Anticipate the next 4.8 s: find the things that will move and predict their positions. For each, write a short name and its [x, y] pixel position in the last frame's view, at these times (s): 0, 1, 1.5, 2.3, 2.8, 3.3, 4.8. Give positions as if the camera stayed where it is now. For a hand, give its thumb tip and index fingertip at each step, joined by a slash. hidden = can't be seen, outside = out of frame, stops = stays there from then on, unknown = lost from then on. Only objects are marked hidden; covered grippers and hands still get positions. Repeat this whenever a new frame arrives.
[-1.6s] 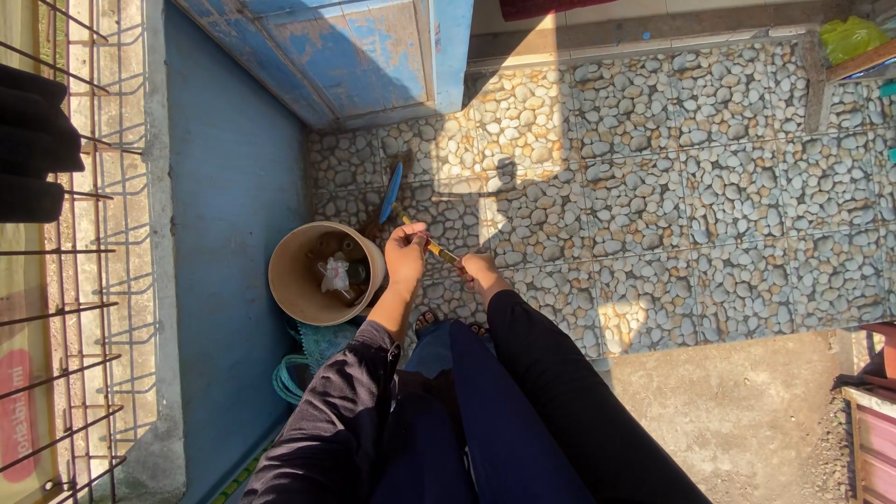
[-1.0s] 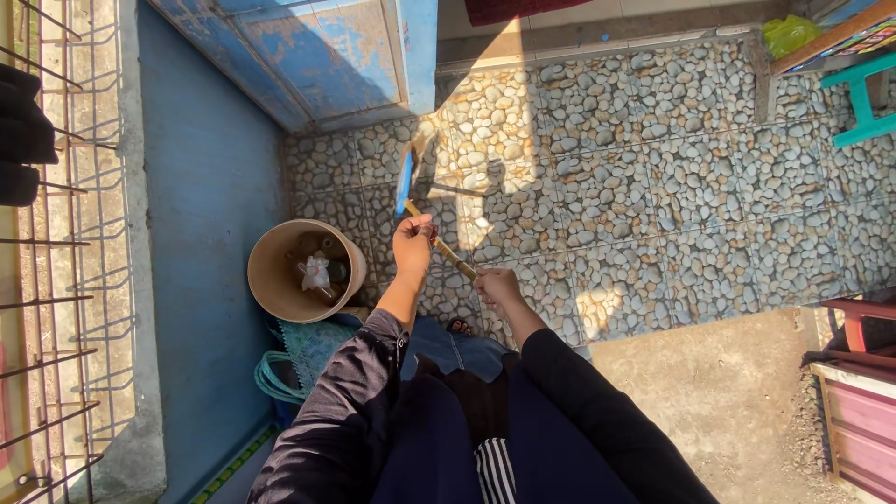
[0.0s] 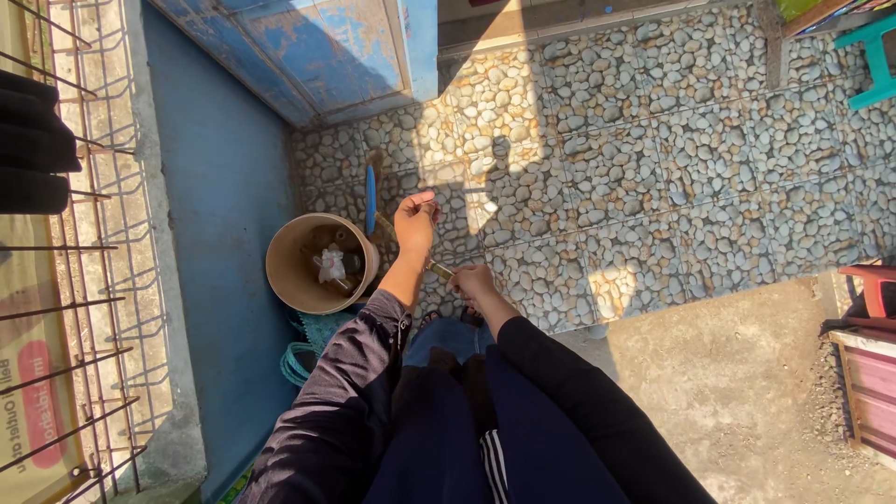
broom with blue head and yellow handle: [377, 214] [360, 182] [482, 160] [417, 169] [561, 128] [467, 89] [547, 169]
left hand: [429, 197]/[430, 192] [412, 191]/[413, 185] [471, 191]/[470, 184] [507, 165]/[503, 159] [502, 148]/[500, 144] [515, 132]/[514, 127] [620, 156]/[621, 151]
right hand: [451, 277]/[449, 271] [430, 231]/[428, 233] [545, 205]/[547, 211] [487, 196]/[491, 203] [602, 184]/[603, 187] [524, 151]/[523, 152] [588, 222]/[590, 231]

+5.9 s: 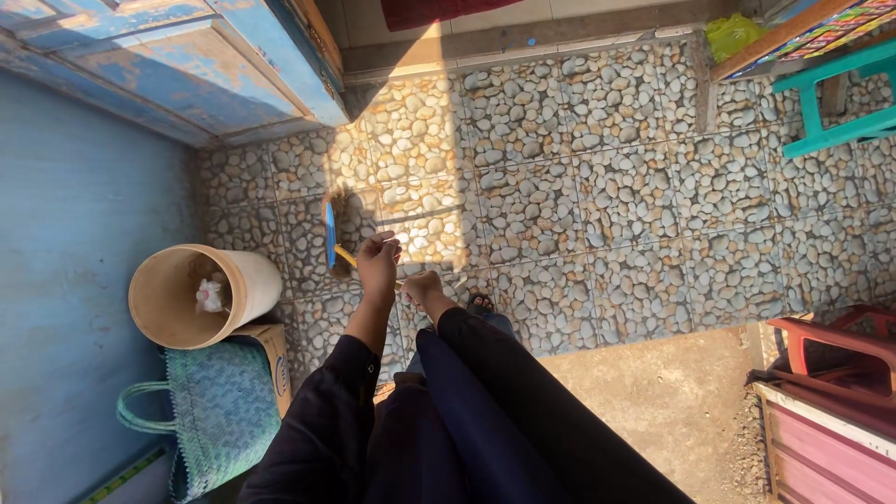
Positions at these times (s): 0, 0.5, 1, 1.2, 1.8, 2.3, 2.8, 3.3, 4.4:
broom with blue head and yellow handle: [336, 248] [465, 215] [283, 270] [292, 298] [438, 214] [344, 244] [349, 267] [486, 240] [421, 280]
left hand: [394, 240]/[392, 233] [361, 256]/[360, 250] [341, 268]/[340, 261] [332, 280]/[330, 271] [420, 250]/[420, 243] [419, 256]/[418, 247] [404, 301]/[401, 294] [448, 293]/[446, 287] [419, 315]/[417, 308]
right hand: [404, 285]/[404, 287] [515, 267]/[514, 270] [373, 305]/[370, 302] [369, 308]/[369, 310] [491, 258]/[490, 262] [418, 281]/[425, 285] [419, 302]/[418, 304] [549, 288]/[549, 290] [498, 303]/[501, 306]

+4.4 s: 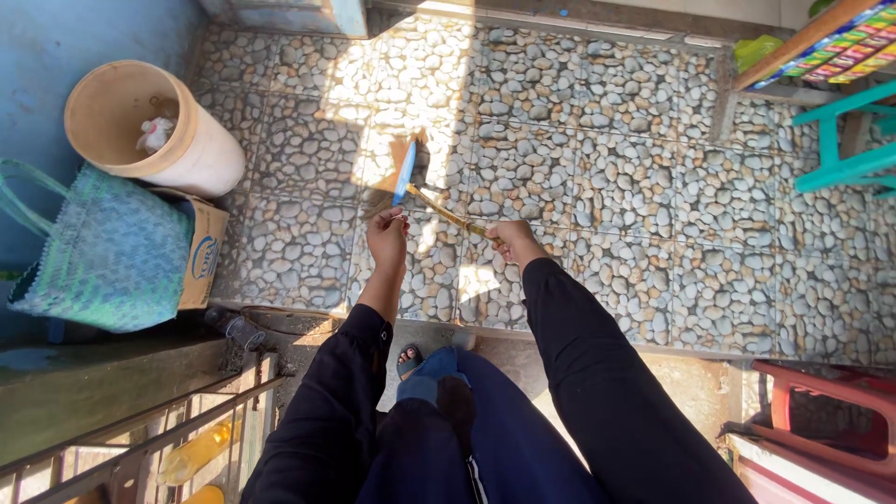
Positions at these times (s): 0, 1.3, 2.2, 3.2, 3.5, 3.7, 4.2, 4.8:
broom with blue head and yellow handle: [410, 188] [435, 212] [288, 241] [256, 227] [247, 263] [314, 248] [426, 160] [278, 265]
left hand: [401, 216]/[400, 209] [419, 221]/[420, 214] [359, 242]/[360, 238] [351, 250]/[354, 243] [314, 274]/[314, 270] [324, 271]/[324, 267] [385, 250]/[387, 246] [329, 278]/[329, 272]
right hand: [487, 232]/[490, 237] [472, 277]/[473, 291] [369, 296]/[370, 303] [356, 288]/[358, 296] [333, 302]/[331, 307] [399, 281]/[402, 283] [459, 254]/[464, 242] [370, 304]/[373, 302]

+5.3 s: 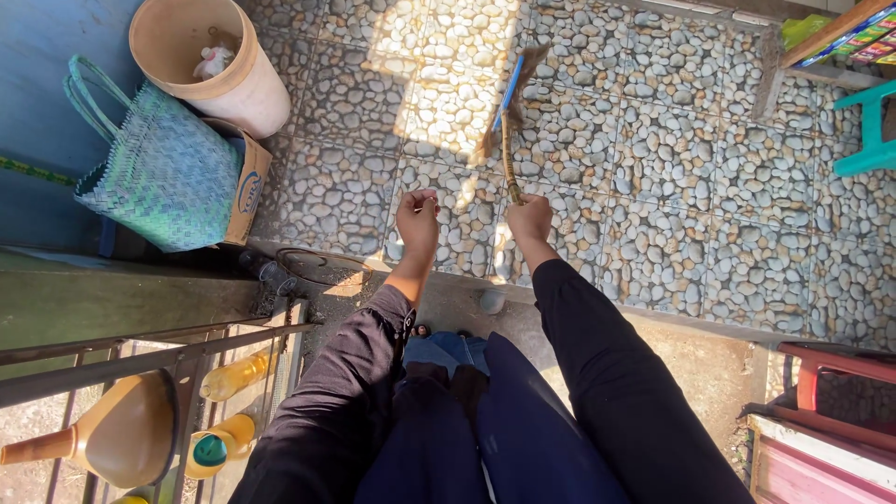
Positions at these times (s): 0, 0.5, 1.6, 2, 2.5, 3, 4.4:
broom with blue head and yellow handle: [505, 111] [266, 202] [333, 126] [251, 228] [401, 204] [315, 181] [353, 193]
left hand: [431, 197]/[432, 192] [378, 208]/[379, 203] [335, 225]/[335, 219] [295, 242]/[294, 236] [340, 217]/[339, 211] [369, 220]/[371, 215] [409, 200]/[409, 195]
right hand: [514, 202]/[519, 196] [381, 238]/[387, 250] [405, 214]/[405, 206] [338, 266]/[337, 268] [493, 223]/[494, 227] [425, 225]/[423, 223] [445, 243]/[441, 243]

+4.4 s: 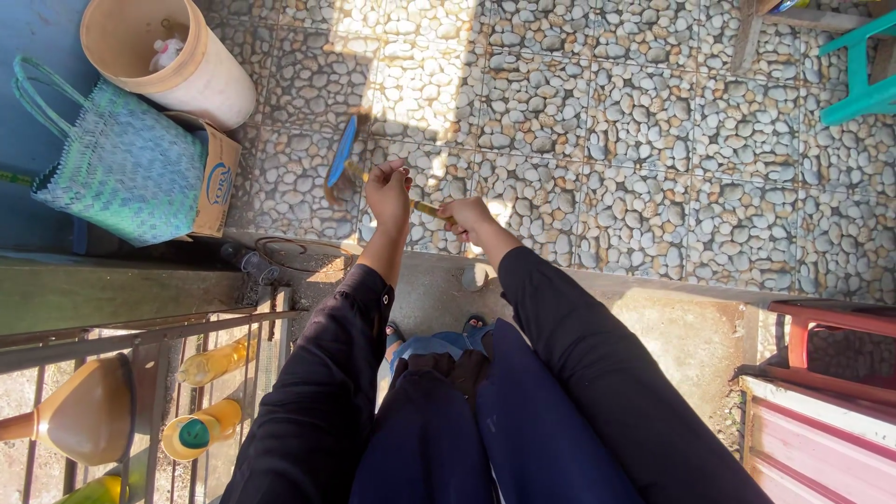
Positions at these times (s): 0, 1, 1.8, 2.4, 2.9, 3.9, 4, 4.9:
broom with blue head and yellow handle: [346, 164] [466, 116] [437, 150] [415, 123] [312, 185] [435, 58] [405, 70] [543, 50]
left hand: [402, 168]/[402, 163] [435, 165]/[438, 158] [383, 201]/[384, 194] [431, 186]/[433, 181] [375, 203]/[375, 197] [469, 133]/[468, 128] [461, 131]/[462, 126] [472, 85]/[472, 81]
right hand: [440, 210]/[437, 211] [527, 208]/[530, 200] [510, 210]/[512, 215] [492, 211]/[491, 205] [400, 223]/[404, 225] [503, 150]/[500, 146] [481, 148]/[479, 143] [580, 131]/[579, 130]

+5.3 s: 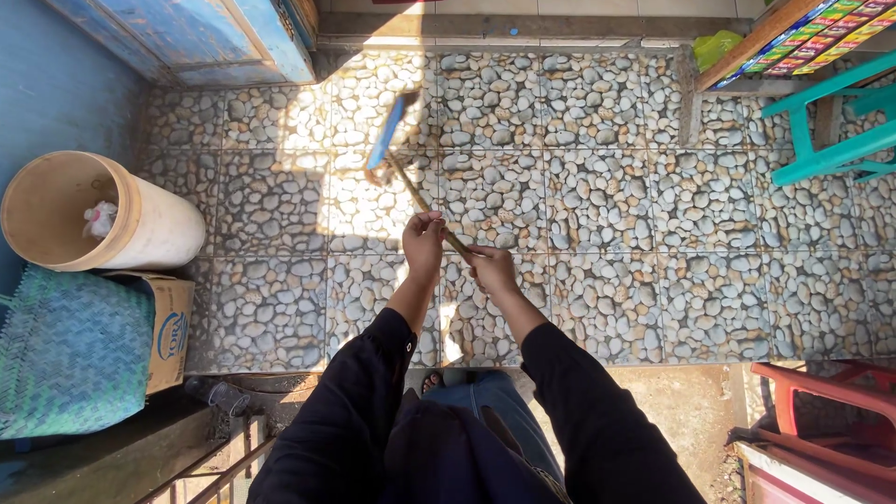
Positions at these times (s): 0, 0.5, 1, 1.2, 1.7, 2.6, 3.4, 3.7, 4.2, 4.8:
broom with blue head and yellow handle: [386, 151] [345, 90] [502, 80] [562, 111] [490, 95] [595, 166] [406, 161] [492, 152] [603, 185] [457, 198]
left hand: [439, 220]/[439, 215] [412, 157]/[413, 151] [457, 166]/[459, 161] [488, 177]/[489, 172] [513, 185]/[514, 180] [516, 224]/[517, 219] [469, 229]/[469, 223] [471, 235]/[471, 230] [528, 230]/[530, 226] [525, 230]/[525, 223]
right hand: [466, 255]/[465, 247] [421, 162]/[419, 161] [555, 184]/[554, 187] [588, 220]/[585, 225] [532, 221]/[526, 215] [609, 255]/[606, 259] [476, 226]/[474, 228] [556, 230]/[556, 234] [588, 264]/[584, 272] [503, 271]/[505, 283]

